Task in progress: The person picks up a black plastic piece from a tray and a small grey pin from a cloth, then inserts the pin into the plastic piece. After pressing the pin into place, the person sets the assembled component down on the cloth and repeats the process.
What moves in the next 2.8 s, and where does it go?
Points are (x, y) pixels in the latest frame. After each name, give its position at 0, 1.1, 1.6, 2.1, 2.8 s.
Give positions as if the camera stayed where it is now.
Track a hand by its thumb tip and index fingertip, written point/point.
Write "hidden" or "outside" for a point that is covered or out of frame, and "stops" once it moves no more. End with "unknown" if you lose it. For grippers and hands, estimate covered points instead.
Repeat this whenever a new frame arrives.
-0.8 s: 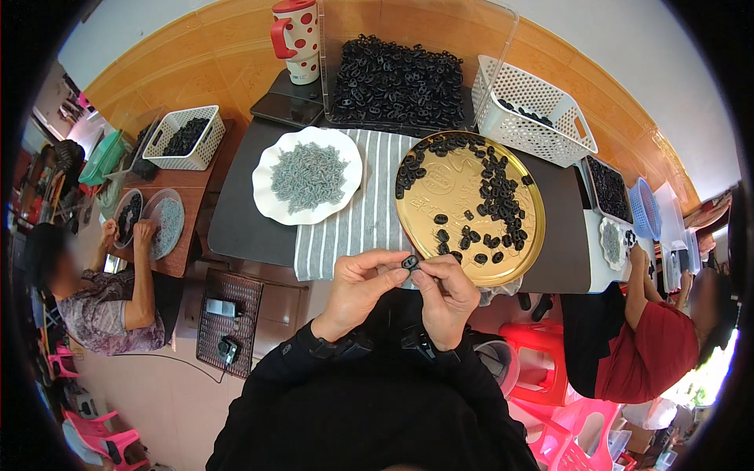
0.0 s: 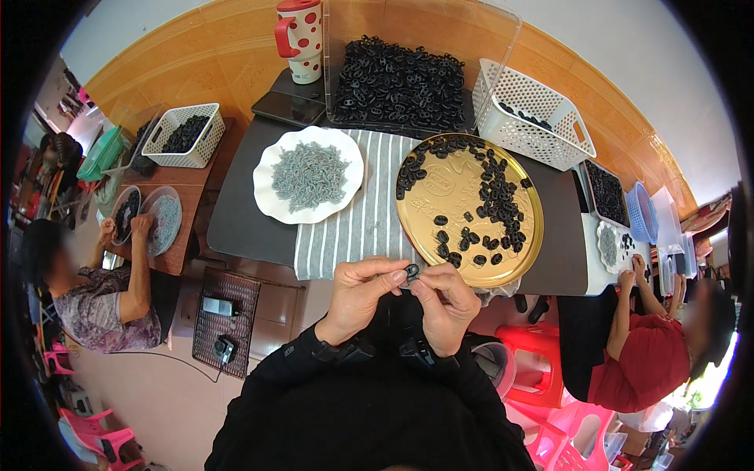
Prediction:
black plastic piece: (411, 271) (408, 282) (407, 283) (406, 287) (404, 291)
left hand: (401, 276)/(409, 262) (410, 294)/(412, 271) (411, 295)/(411, 273) (410, 295)/(408, 277) (408, 298)/(407, 283)

